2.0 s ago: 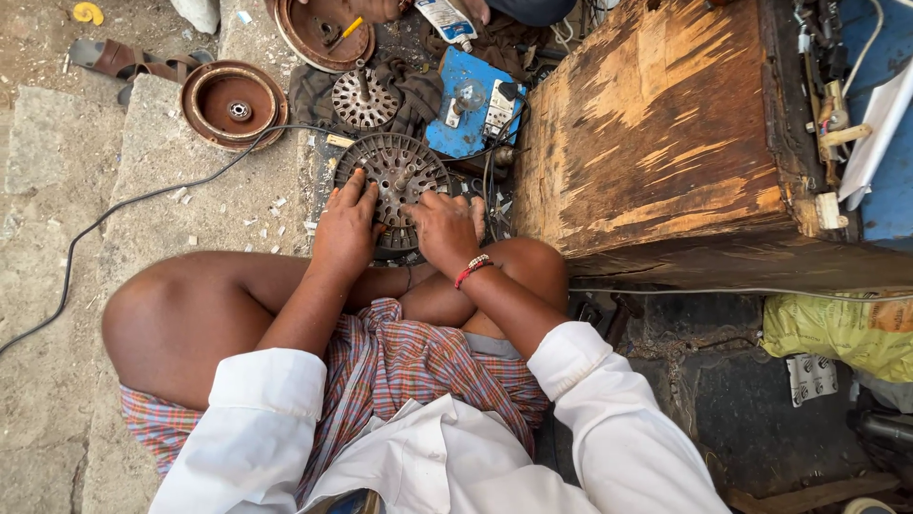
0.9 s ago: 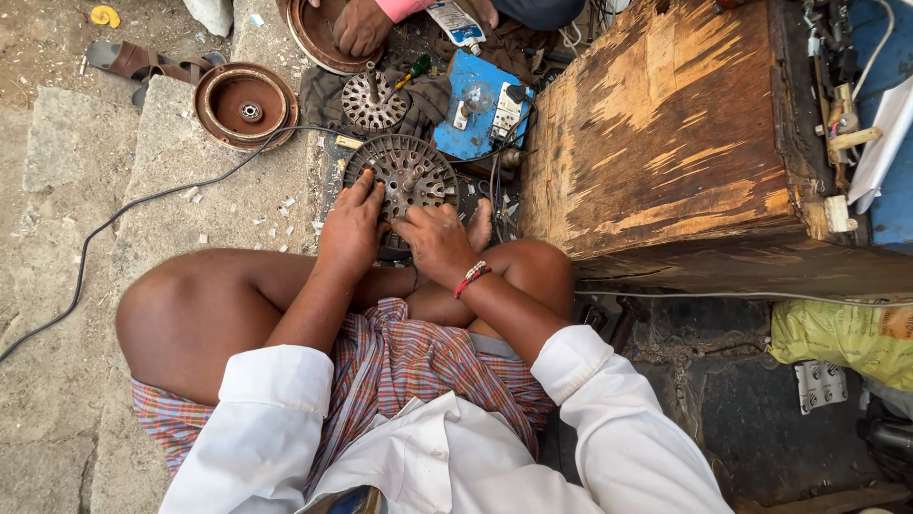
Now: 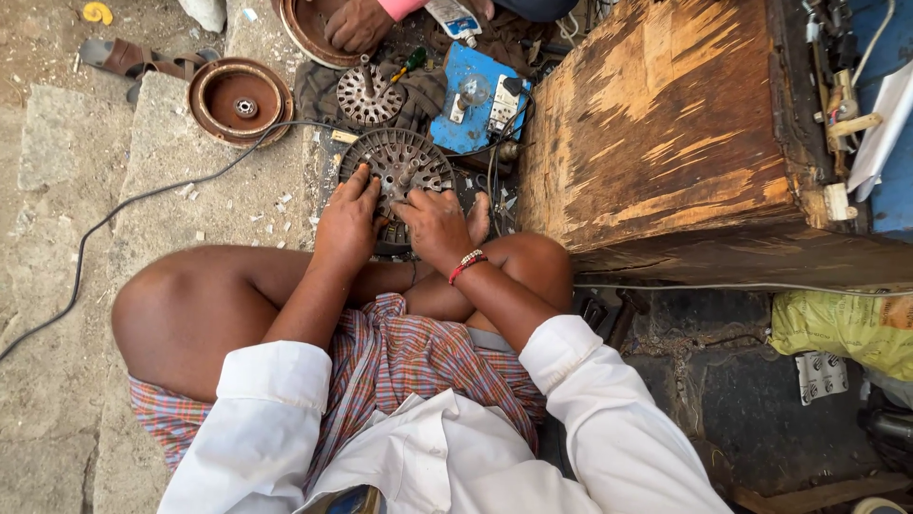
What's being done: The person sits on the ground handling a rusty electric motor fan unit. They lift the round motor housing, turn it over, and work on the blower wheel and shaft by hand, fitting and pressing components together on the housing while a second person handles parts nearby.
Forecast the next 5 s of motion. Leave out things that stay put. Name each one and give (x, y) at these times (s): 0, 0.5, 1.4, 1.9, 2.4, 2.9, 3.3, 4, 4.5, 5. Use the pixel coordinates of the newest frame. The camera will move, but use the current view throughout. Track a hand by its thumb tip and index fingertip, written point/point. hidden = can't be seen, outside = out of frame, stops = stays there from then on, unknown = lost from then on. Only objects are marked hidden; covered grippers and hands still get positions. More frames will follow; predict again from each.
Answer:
left hand: (379, 219)/(374, 176) (379, 221)/(374, 176) (379, 225)/(373, 178) (379, 223)/(373, 178) (380, 223)/(373, 178) (374, 221)/(368, 176) (353, 192)/(329, 173) (367, 184)/(364, 192) (369, 181)/(369, 198) (372, 170)/(369, 188)
right hand: (409, 221)/(394, 212) (410, 220)/(393, 211) (411, 222)/(391, 215) (412, 221)/(391, 214) (410, 220)/(392, 214) (407, 233)/(388, 229) (401, 212)/(390, 206) (392, 210)/(376, 199) (389, 202)/(378, 194) (393, 203)/(381, 191)

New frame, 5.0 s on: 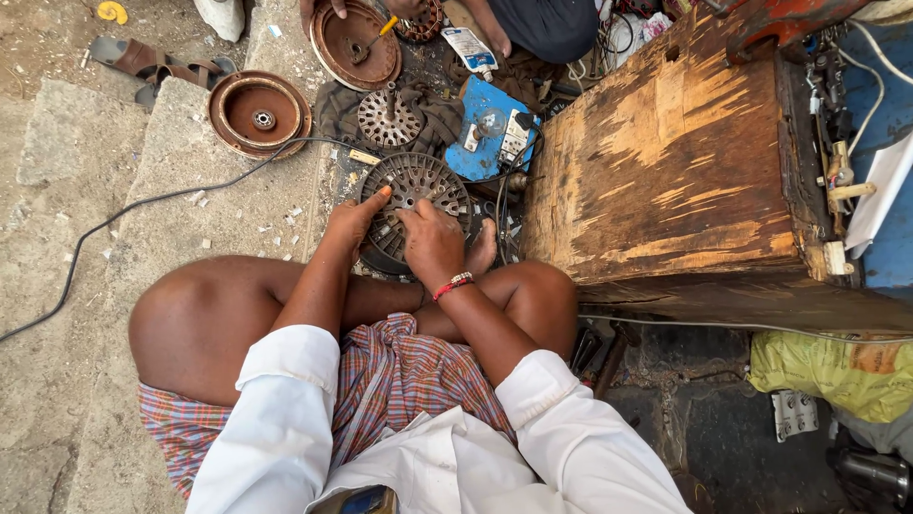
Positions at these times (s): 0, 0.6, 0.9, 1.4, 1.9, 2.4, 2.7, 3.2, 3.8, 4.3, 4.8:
left hand: (385, 190)/(379, 207) (386, 192)/(382, 209) (387, 191)/(383, 207) (388, 191)/(384, 208) (387, 191)/(383, 207) (389, 195)/(362, 198) (391, 196)/(383, 182) (395, 197)/(386, 185) (386, 208)/(378, 192) (405, 205)/(390, 165) (406, 203)/(393, 168)
right hand: (407, 224)/(396, 213) (402, 225)/(396, 216) (399, 226)/(394, 216) (396, 227)/(394, 215) (403, 225)/(400, 214) (414, 223)/(409, 210) (426, 218)/(424, 206) (425, 201)/(419, 191) (446, 206)/(434, 199) (420, 236)/(409, 226) (425, 237)/(409, 227)

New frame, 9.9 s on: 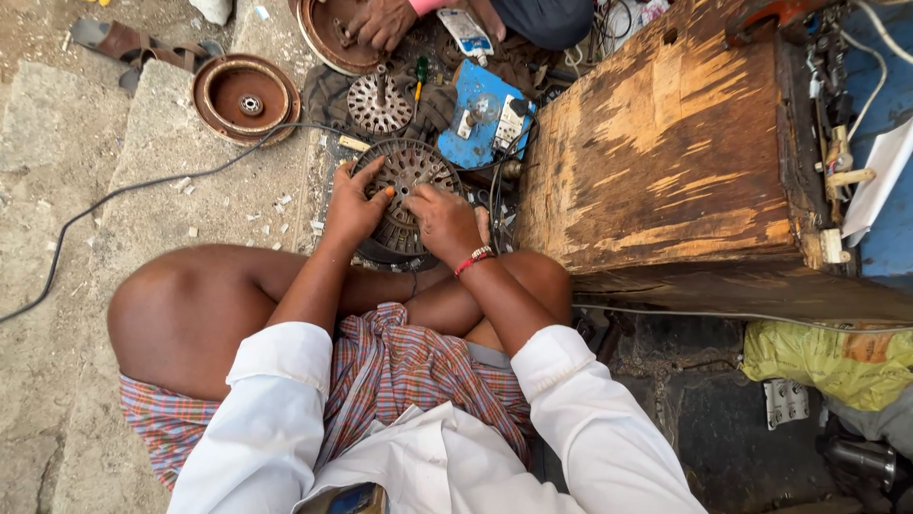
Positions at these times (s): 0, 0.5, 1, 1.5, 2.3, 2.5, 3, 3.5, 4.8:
right hand: (422, 217)/(407, 212) (420, 218)/(408, 208) (414, 221)/(400, 212) (409, 215)/(396, 205) (406, 215)/(396, 205) (407, 214)/(394, 203) (401, 210)/(390, 201) stops

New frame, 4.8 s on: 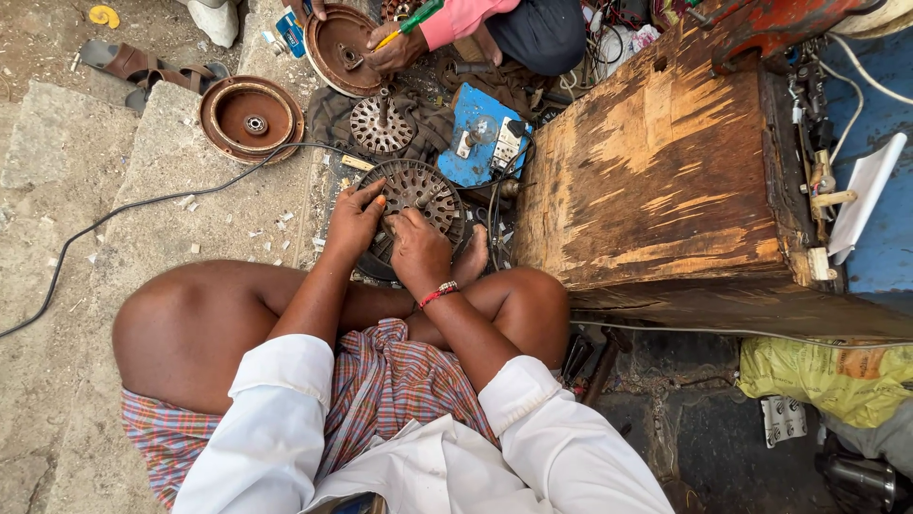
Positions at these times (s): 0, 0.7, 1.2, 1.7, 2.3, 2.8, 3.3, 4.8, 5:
small thin metal scraper: hidden hidden hidden hidden (471, 205) (491, 218) (479, 233) hidden hidden
left hand: (382, 200)/(381, 182) (384, 199)/(383, 180) (382, 200)/(382, 183) (384, 200)/(382, 182) (351, 200)/(347, 188) (309, 217)/(300, 197) (346, 238)/(345, 206) (404, 231)/(408, 204) (402, 231)/(406, 203)
right hand: (401, 227)/(388, 218) (403, 226)/(392, 217) (405, 224)/(399, 217) (414, 229)/(402, 217) (465, 211)/(461, 203) (486, 225)/(482, 217) (476, 241)/(471, 231) (448, 236)/(438, 230) (445, 240)/(433, 236)

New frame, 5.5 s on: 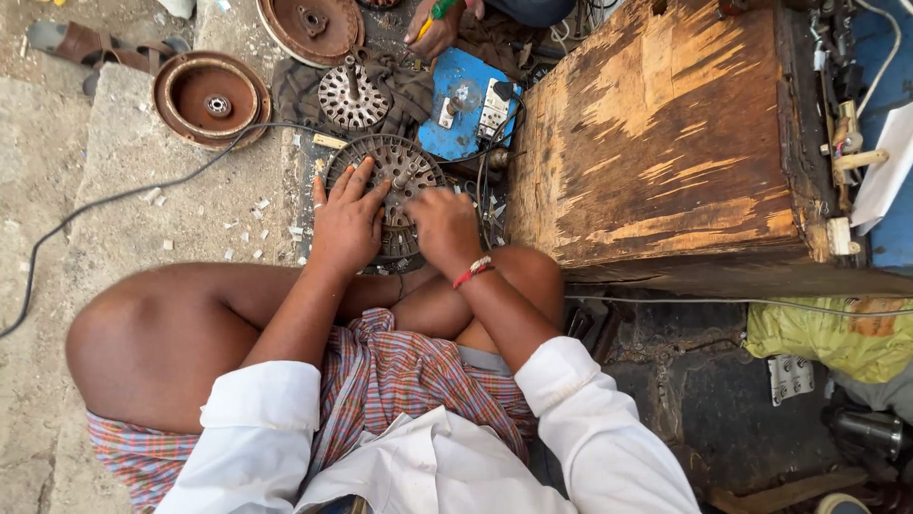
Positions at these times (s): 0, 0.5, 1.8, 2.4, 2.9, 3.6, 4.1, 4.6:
left hand: (377, 211)/(384, 181) (375, 210)/(377, 172) (374, 200)/(324, 165) (376, 198)/(364, 162) (376, 201)/(364, 168) (375, 197)/(360, 168) (375, 201)/(361, 175) (366, 203)/(355, 176)
right hand: (419, 215)/(404, 214) (415, 211)/(406, 209) (377, 163)/(372, 166) (376, 175)/(380, 173) (375, 179)/(374, 174) (379, 187)/(374, 164) stops

